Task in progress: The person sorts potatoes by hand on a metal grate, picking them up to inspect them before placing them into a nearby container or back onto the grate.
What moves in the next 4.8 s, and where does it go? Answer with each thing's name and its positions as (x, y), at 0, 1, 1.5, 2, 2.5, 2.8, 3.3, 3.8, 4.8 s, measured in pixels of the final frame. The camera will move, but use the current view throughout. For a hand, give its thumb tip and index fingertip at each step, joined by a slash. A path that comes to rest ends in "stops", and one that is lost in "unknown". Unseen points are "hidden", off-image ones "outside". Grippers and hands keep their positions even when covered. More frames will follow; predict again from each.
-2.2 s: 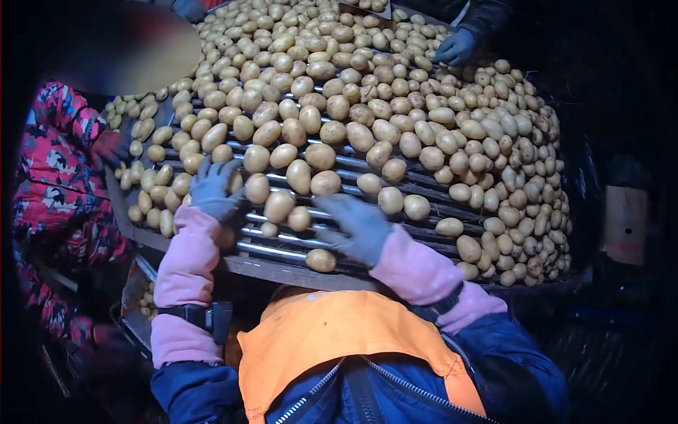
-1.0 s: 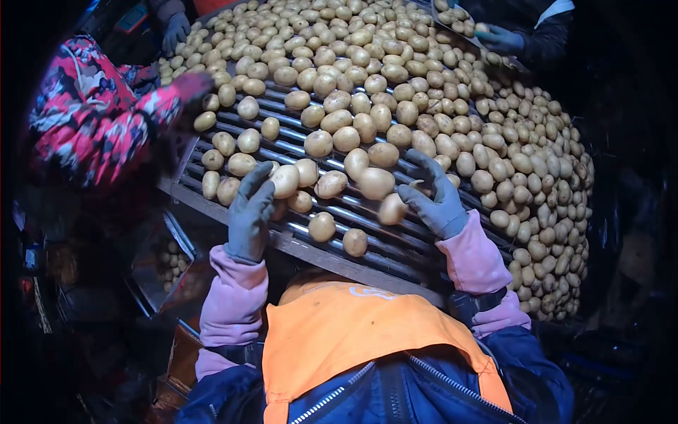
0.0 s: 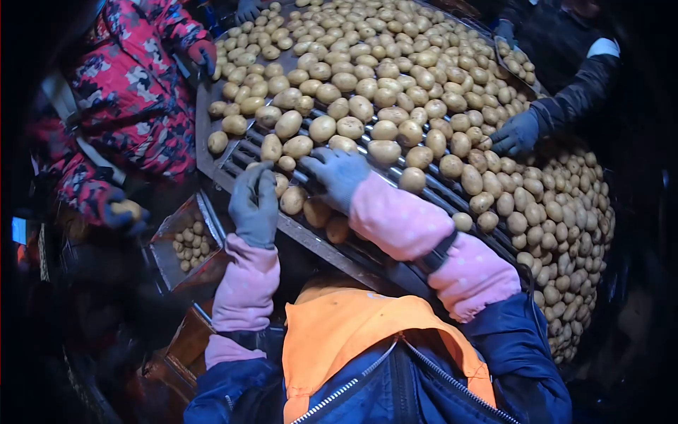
pinkish blemished potato: (367, 202) (367, 202) (346, 212) (334, 163) hidden hidden hidden hidden hidden
left hand: (270, 176)/(269, 165) (312, 179)/(308, 165) (284, 272)/(283, 262) (267, 270)/(264, 260) (364, 252)/(373, 230) (359, 220)/(352, 205) (428, 183)/(440, 159) (535, 253)/(560, 246) (524, 342)/(537, 343)
right hand: (314, 188)/(303, 165) (424, 280)/(414, 256) (319, 250)/(302, 215) (292, 187)/(293, 155) (437, 133)/(453, 119) (364, 177)/(377, 145) (582, 258)/(586, 256) (601, 247)/(598, 245) (580, 355)/(581, 354)

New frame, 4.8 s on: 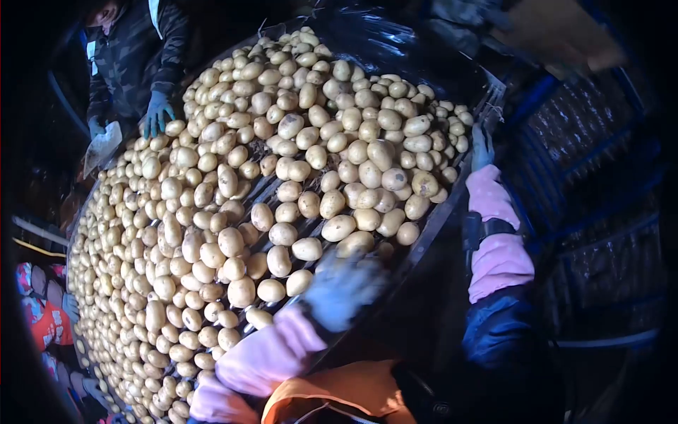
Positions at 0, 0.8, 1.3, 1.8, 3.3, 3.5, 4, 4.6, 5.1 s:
pair of pale potatoes: hidden hidden hidden (186, 371) outside outside hidden hidden hidden
left hand: (363, 293)/(375, 270) (248, 349)/(225, 324) (202, 402)/(175, 393) (201, 383)/(185, 369) outside outside (224, 407)/(199, 395) (158, 375)/(158, 373) (162, 354)/(150, 340)
right hand: (460, 128)/(461, 120) (209, 329)/(183, 295) (234, 376)/(210, 367) (198, 337)/(177, 326) outside/(184, 420) (200, 398)/(174, 386) (226, 359)/(197, 321) (164, 324)/(136, 303) (137, 308)/(122, 287)

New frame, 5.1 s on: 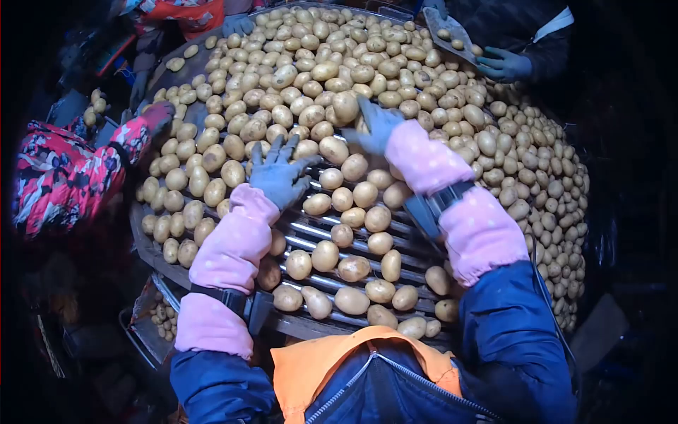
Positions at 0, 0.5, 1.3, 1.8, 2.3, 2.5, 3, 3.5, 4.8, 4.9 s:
handful of yellow potatoes: hidden hidden hidden (361, 292) (354, 288) (336, 295) (282, 315) (153, 348) hidden hidden
dark-spotted potato: hidden hidden (449, 310) (449, 310) (449, 310) (440, 312) (303, 304) hidden hidden hidden
left hand: (306, 181)/(314, 158) (329, 227)/(333, 206) (338, 206)/(338, 193) (376, 275)/(388, 261) (366, 271)/(379, 263) (353, 272)/(364, 267) (261, 279)/(308, 295) (138, 352)/(140, 335) (257, 233)/(255, 220) (268, 223)/(266, 210)
right hand: (352, 132)/(358, 101) (399, 237)/(404, 223) (495, 275)/(502, 267) (492, 269)/(499, 268) (424, 336)/(432, 316) (429, 322)/(440, 300) (387, 281)/(394, 249) (325, 288)/(316, 258) (296, 247)/(294, 235) (299, 248)/(298, 233)

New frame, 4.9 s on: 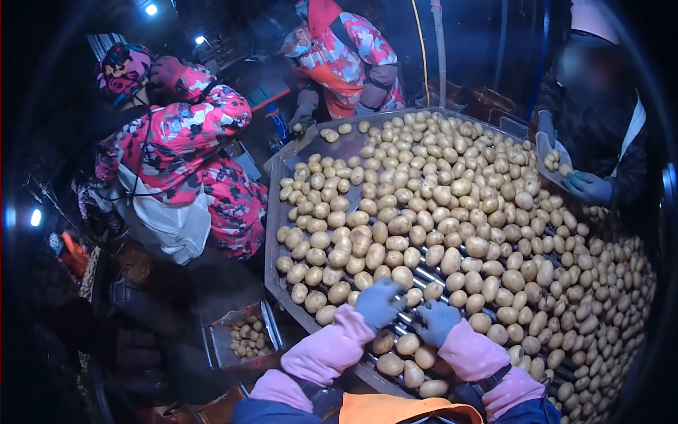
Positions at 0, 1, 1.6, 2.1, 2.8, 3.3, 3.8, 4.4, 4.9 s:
pair of round potatoes: (374, 304) (412, 326) (288, 357) hidden hidden hidden hidden hidden hidden
round brownish potato: hidden (441, 319) (302, 347) hidden hidden hidden hidden hidden hidden
pair of smooth potatoes: hidden hidden hidden hidden hidden (447, 289) (446, 310) hidden hidden
left hand: (401, 302)/(402, 292) (402, 296)/(434, 302) (264, 340)/(288, 332) (218, 331)/(221, 326) (409, 295)/(415, 275) (426, 294)/(437, 270) (432, 293)/(449, 295) (234, 318)/(230, 311) (349, 305)/(354, 288)
right hand: (416, 327)/(418, 316) (443, 328)/(455, 291) (447, 336)/(448, 312) (479, 337)/(490, 316) (468, 334)/(477, 313) (446, 303)/(442, 288) (437, 324)/(446, 288) (489, 330)/(499, 311) (504, 354)/(523, 335)

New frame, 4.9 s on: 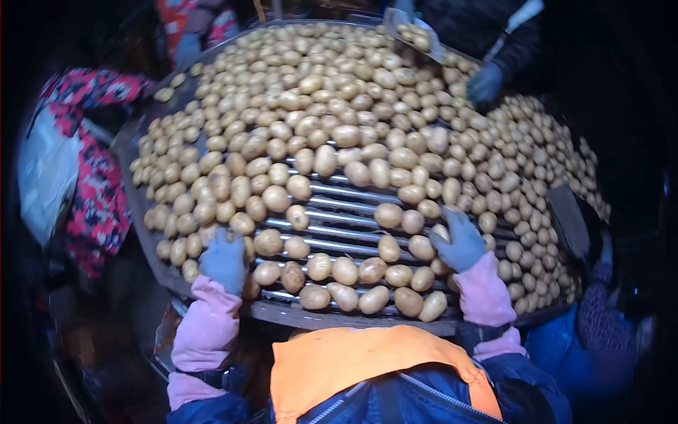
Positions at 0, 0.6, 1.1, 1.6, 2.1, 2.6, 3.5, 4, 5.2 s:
handful of three potatoes: hidden (252, 258) (229, 242) (277, 258) (285, 260) (291, 262) (190, 355) hidden hidden
smooth yellow potato: hidden hidden hidden hidden hidden (473, 255) (210, 328) (179, 335) hidden
left hand: (239, 257)/(235, 236) (248, 268)/(253, 245) (229, 246)/(229, 222) (289, 245)/(283, 222) (304, 255)/(307, 213) (289, 269)/(295, 246) (170, 357)/(179, 339) (176, 358)/(180, 343) (266, 243)/(245, 201)
right hand: (430, 236)/(442, 209) (456, 277)/(466, 251) (386, 263)/(387, 232) (419, 250)/(419, 225) (320, 245)/(311, 233) (489, 238)/(468, 231) (205, 311)/(193, 305) (173, 319)/(168, 322) (299, 230)/(276, 203)

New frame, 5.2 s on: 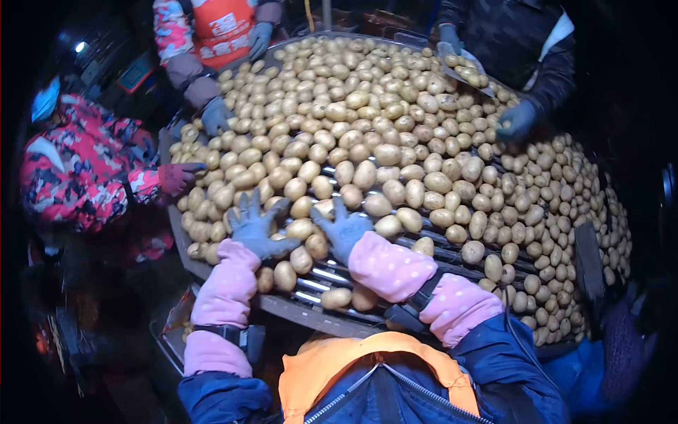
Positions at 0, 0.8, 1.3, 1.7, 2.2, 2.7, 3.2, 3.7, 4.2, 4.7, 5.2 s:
large pale potatoes: hidden hidden hidden (327, 167) (322, 175) (317, 183) (221, 418) hidden hidden hidden hidden
pair of brownish potatoes: hidden hidden hidden hidden hidden (368, 152) (214, 389) hidden hidden hidden hidden
left hand: (299, 245)/(284, 202) (379, 206)/(380, 176) (392, 248)/(394, 221) (323, 143)/(336, 149) (362, 147)/(362, 138) (306, 163)/(325, 159) outside/(206, 410) (198, 398)/(203, 385) (388, 185)/(382, 163) (408, 142)/(402, 137) (394, 178)/(394, 160)
right hand: (331, 237)/(314, 209) (376, 184)/(382, 154) (385, 145)/(379, 123) (369, 162)/(372, 143) (371, 181)/(373, 161) (385, 132)/(359, 137) (195, 366)/(202, 383) (233, 368)/(227, 357) (393, 235)/(399, 204) (444, 148)/(448, 138) (397, 116)/(389, 96)

